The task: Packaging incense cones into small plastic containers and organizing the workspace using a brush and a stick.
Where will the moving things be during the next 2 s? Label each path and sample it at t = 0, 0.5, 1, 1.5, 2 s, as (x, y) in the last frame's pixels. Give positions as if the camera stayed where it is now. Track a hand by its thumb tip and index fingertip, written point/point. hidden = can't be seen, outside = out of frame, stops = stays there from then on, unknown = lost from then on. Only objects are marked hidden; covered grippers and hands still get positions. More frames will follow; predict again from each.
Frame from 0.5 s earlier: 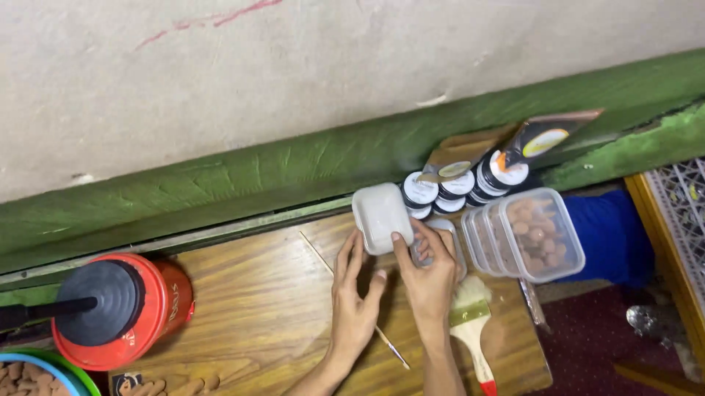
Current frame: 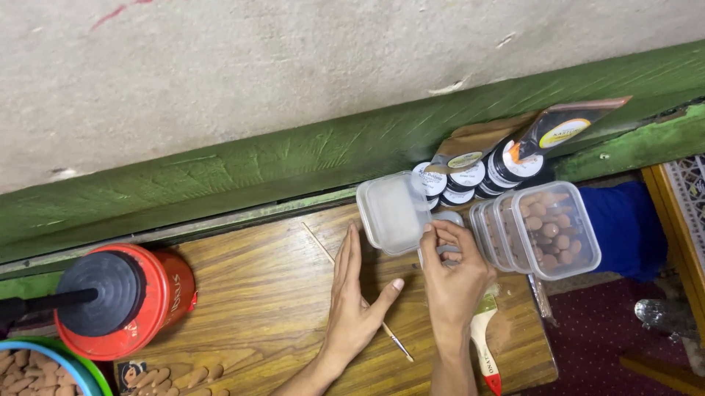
small clear plastic container: (393, 211) (347, 335) outside outside (302, 393)
long thin wooden stick brush: (358, 293) (358, 293) (355, 289) outside outside
left hand: (399, 282)/(351, 228) (350, 365)/(332, 300) outside/(278, 385) outside/(264, 389) outside/(278, 386)
right hand: (430, 233)/(434, 224) (379, 316)/(380, 314) (382, 348)/(389, 330) (342, 389)/(348, 379) outside

